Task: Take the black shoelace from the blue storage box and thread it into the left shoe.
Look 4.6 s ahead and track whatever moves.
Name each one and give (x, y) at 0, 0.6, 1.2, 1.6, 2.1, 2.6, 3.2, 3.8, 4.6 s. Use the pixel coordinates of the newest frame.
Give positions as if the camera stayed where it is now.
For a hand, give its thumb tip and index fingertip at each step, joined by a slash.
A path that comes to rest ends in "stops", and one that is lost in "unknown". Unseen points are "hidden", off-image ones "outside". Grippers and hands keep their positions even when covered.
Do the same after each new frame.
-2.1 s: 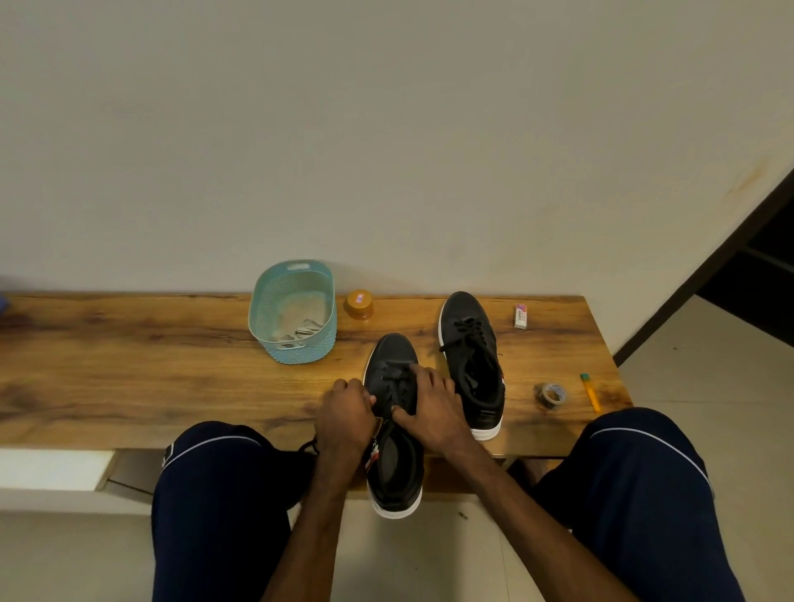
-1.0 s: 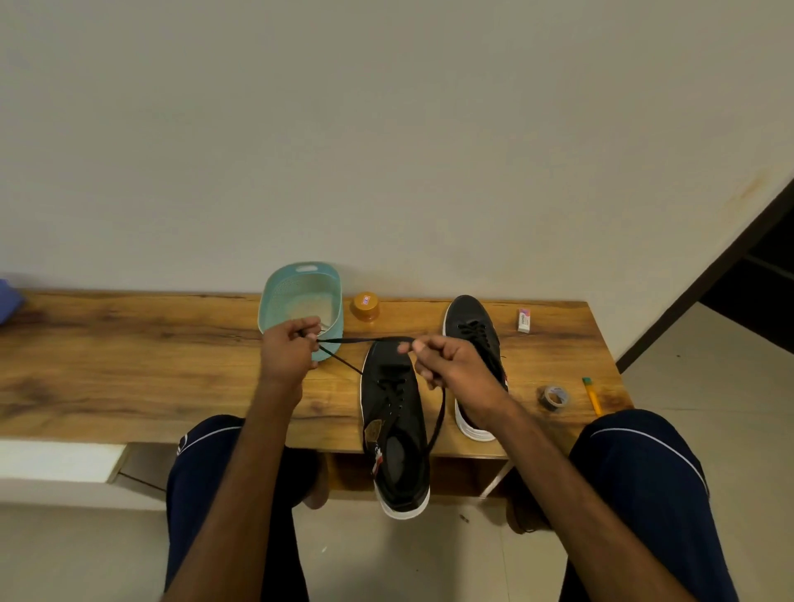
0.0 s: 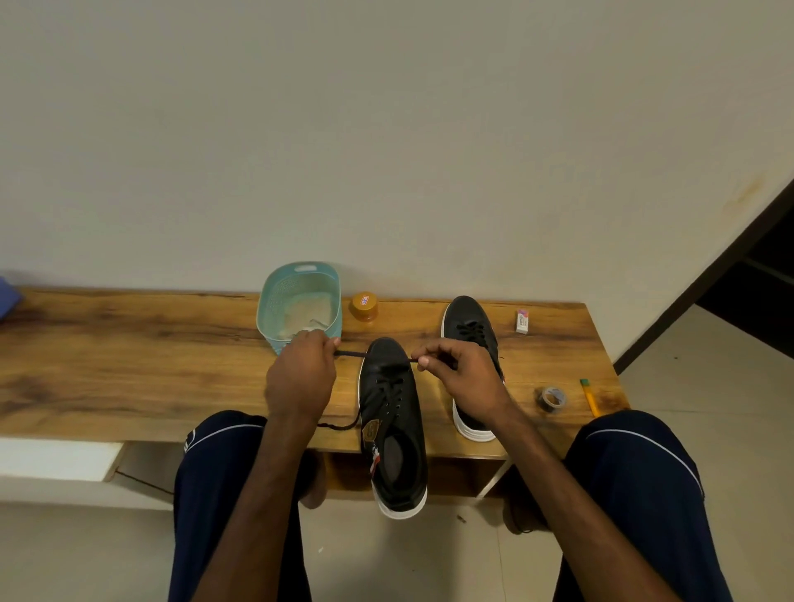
black shoelace: (366, 356) (399, 372) (378, 387) (389, 387) (407, 387) (402, 391) (399, 388) (443, 371) (412, 385)
left hand: (328, 334)/(323, 350) (398, 360)/(404, 383) (377, 365)/(381, 356) (387, 384)/(390, 374) (402, 390)/(400, 375) (399, 388)/(400, 371) (389, 394)/(383, 378) (400, 412)/(351, 392) (399, 414)/(350, 384)
right hand: (422, 359)/(414, 353) (399, 377)/(406, 371) (397, 434)/(400, 396) (420, 402)/(415, 396) (428, 388)/(425, 389) (407, 388)/(409, 395) (405, 397)/(406, 392) (548, 288)/(557, 284) (427, 377)/(429, 380)

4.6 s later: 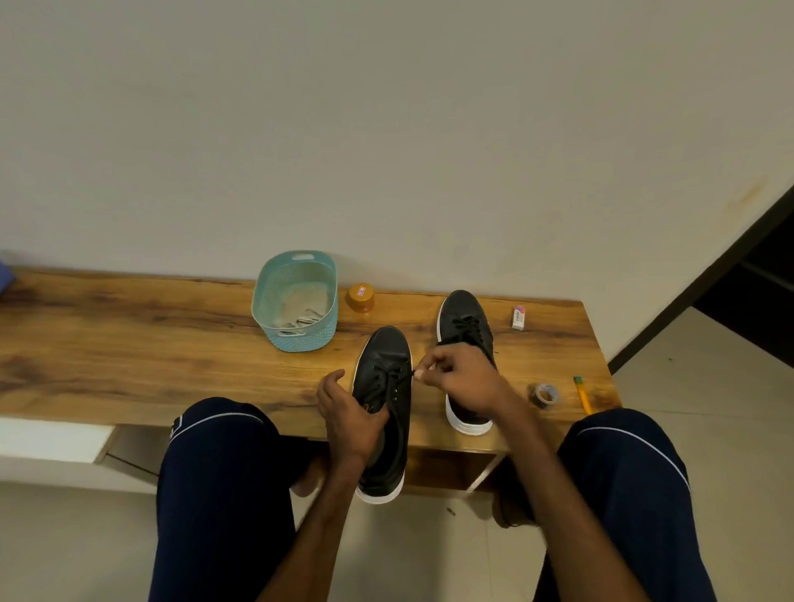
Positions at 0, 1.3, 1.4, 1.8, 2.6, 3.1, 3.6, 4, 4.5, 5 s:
black shoelace: (404, 377) (378, 390) (377, 390) (374, 392) (371, 395) (339, 386) (355, 377) (360, 393) (374, 392) (372, 393)
left hand: (392, 406)/(344, 375) (358, 383)/(361, 409) (358, 383)/(362, 409) (360, 389)/(372, 393) (349, 392)/(354, 389) (269, 335)/(281, 333) (325, 362)/(337, 366) (328, 376)/(340, 377) (337, 379)/(347, 380) (344, 381)/(356, 401)
right hand: (420, 370)/(422, 372) (378, 384)/(381, 386) (376, 383)/(380, 386) (378, 387)/(379, 385) (364, 411)/(390, 397) (392, 413)/(400, 401) (396, 415)/(404, 401) (392, 405)/(406, 405) (417, 411)/(424, 407) (382, 427)/(396, 378)

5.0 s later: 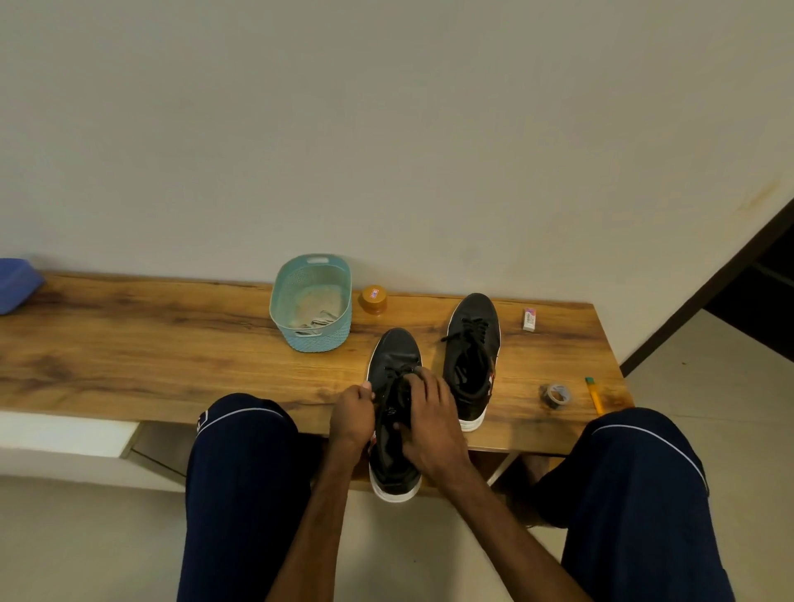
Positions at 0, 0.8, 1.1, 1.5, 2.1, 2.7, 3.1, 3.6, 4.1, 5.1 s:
black sneaker with white sole: (395, 416) (393, 414) (396, 411) (403, 402) (397, 395) (403, 390) (403, 390) (403, 390) (403, 397) (410, 402)
black shoelace: (386, 391) (381, 404) (381, 397) (382, 394) (364, 311) (353, 345) (337, 363) (372, 385) (371, 383) (349, 388)
left hand: (359, 380)/(371, 399) (360, 440)/(337, 432) (371, 400)/(358, 385) (389, 369)/(385, 393) (344, 281)/(353, 269) (348, 316)/(357, 304) (309, 311)/(311, 300) (358, 327)/(359, 328) (382, 330)/(394, 336) (421, 373)/(417, 372)
right hand: (396, 424)/(410, 377) (407, 419)/(421, 378) (410, 410)/(427, 369) (414, 398)/(433, 365) (389, 377)/(394, 347) (349, 394)/(366, 361) (361, 397)/(356, 395) (407, 359)/(401, 353) (396, 373)/(395, 367) (430, 380)/(426, 375)

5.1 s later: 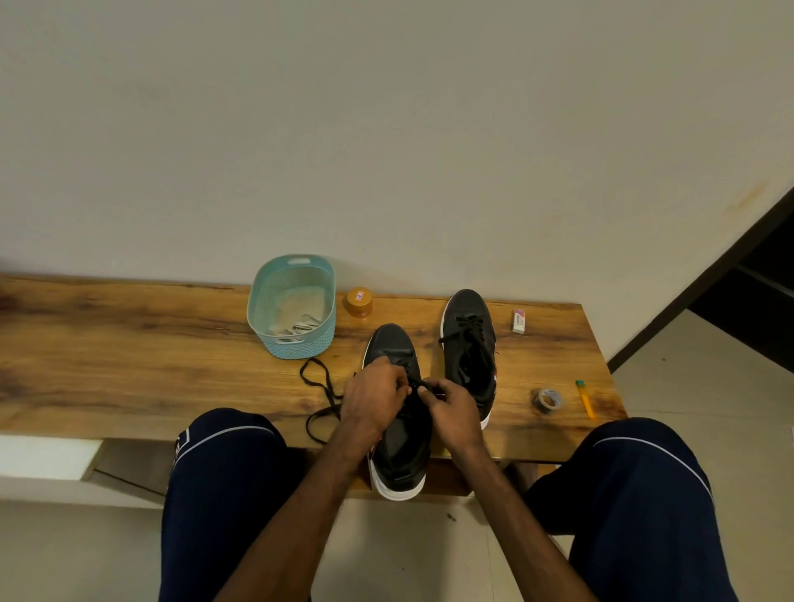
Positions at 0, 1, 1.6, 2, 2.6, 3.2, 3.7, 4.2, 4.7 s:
black shoelace: (335, 400) (399, 378) (451, 373) (423, 426) (392, 389) (384, 392) (353, 381) (375, 393) (334, 399)
left hand: (410, 382)/(407, 381) (401, 405)/(355, 393) (399, 417)/(339, 405) (397, 402)/(373, 386) (376, 398)/(374, 393) (376, 398)/(382, 393) (294, 359)/(307, 351) (371, 378)/(378, 403) (298, 352)/(313, 379)
right hand: (420, 388)/(415, 383) (423, 381)/(422, 369) (540, 330)/(543, 330) (469, 450)/(462, 451) (406, 382)/(400, 377) (392, 394)/(397, 379) (394, 421)/(425, 375) stops

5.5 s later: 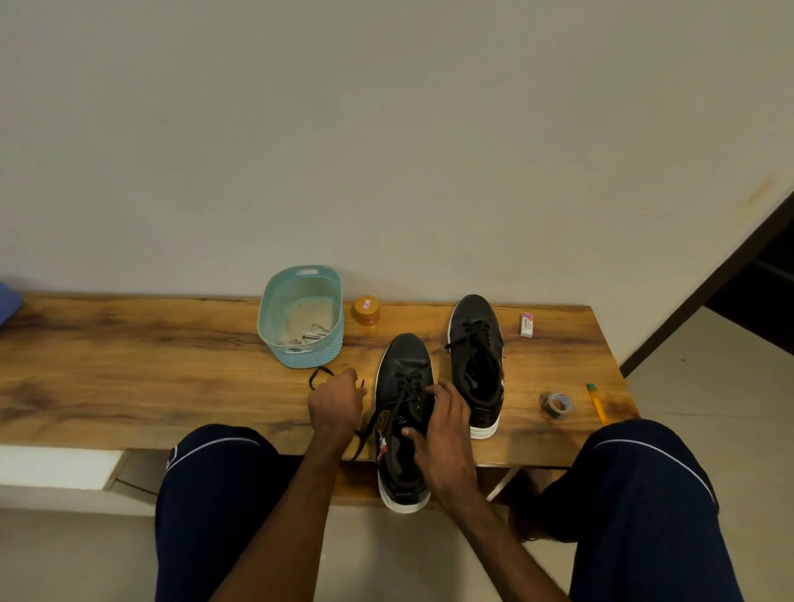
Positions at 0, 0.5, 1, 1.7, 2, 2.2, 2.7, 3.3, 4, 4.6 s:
black shoelace: (362, 403) (358, 383) (351, 359) (349, 384) (351, 385) (353, 386) (428, 394) (407, 395) (416, 394) (400, 394)
left hand: (365, 386)/(354, 381) (350, 292)/(345, 294) (311, 291)/(309, 288) (414, 396)/(412, 396) (422, 395)/(417, 395) (420, 395)/(417, 395) (412, 415)/(380, 375) (409, 419)/(367, 401) (409, 412)/(385, 395) (399, 402)/(385, 397)
right hand: (405, 427)/(429, 386) (402, 425)/(427, 386) (404, 420)/(424, 396) (425, 405)/(422, 406) (426, 406)/(420, 401) (430, 404)/(420, 402) (465, 371)/(452, 373) (424, 403)/(429, 411) (424, 396)/(431, 399) (408, 408)/(417, 398)

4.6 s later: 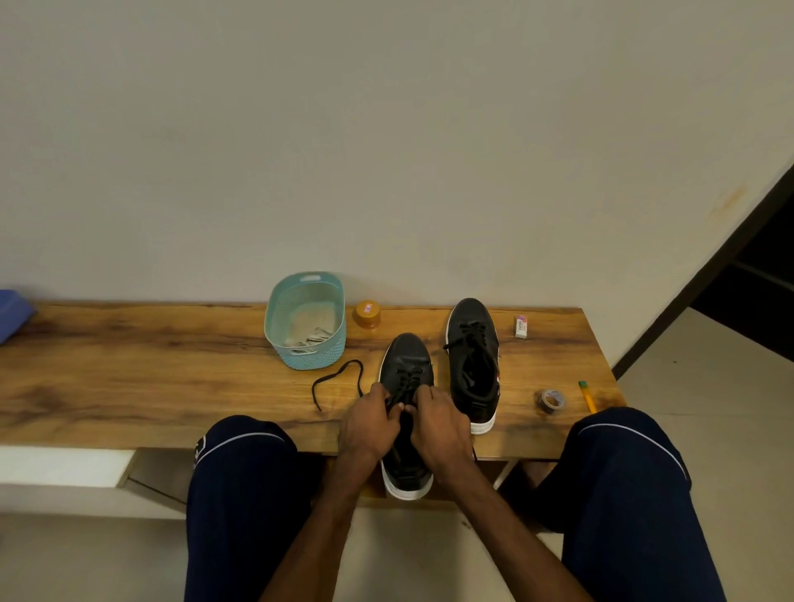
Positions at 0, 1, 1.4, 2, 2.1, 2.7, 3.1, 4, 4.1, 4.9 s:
black sneaker with white sole: (406, 416) (412, 401) stops
black shoelace: (401, 392) (407, 373) (419, 337) (429, 282) (428, 286) (440, 323) (427, 342) (434, 314) (432, 282) (409, 384)
left hand: (400, 400)/(386, 396) (357, 305)/(377, 319) (399, 245)/(413, 223) (426, 196)/(424, 184) (431, 192)/(423, 178) (441, 230)/(420, 246) (421, 240)/(401, 247) (413, 228)/(401, 240) (392, 210)/(379, 223) (267, 343)/(251, 343)
right hand: (409, 406)/(417, 396) (456, 324)/(451, 357) (511, 206)/(459, 250) (452, 182)/(451, 179) (446, 191)/(431, 184) (445, 203)/(446, 193) (419, 248)/(426, 247) (442, 222)/(435, 221) (475, 199)/(465, 200) (552, 341)/(549, 338)

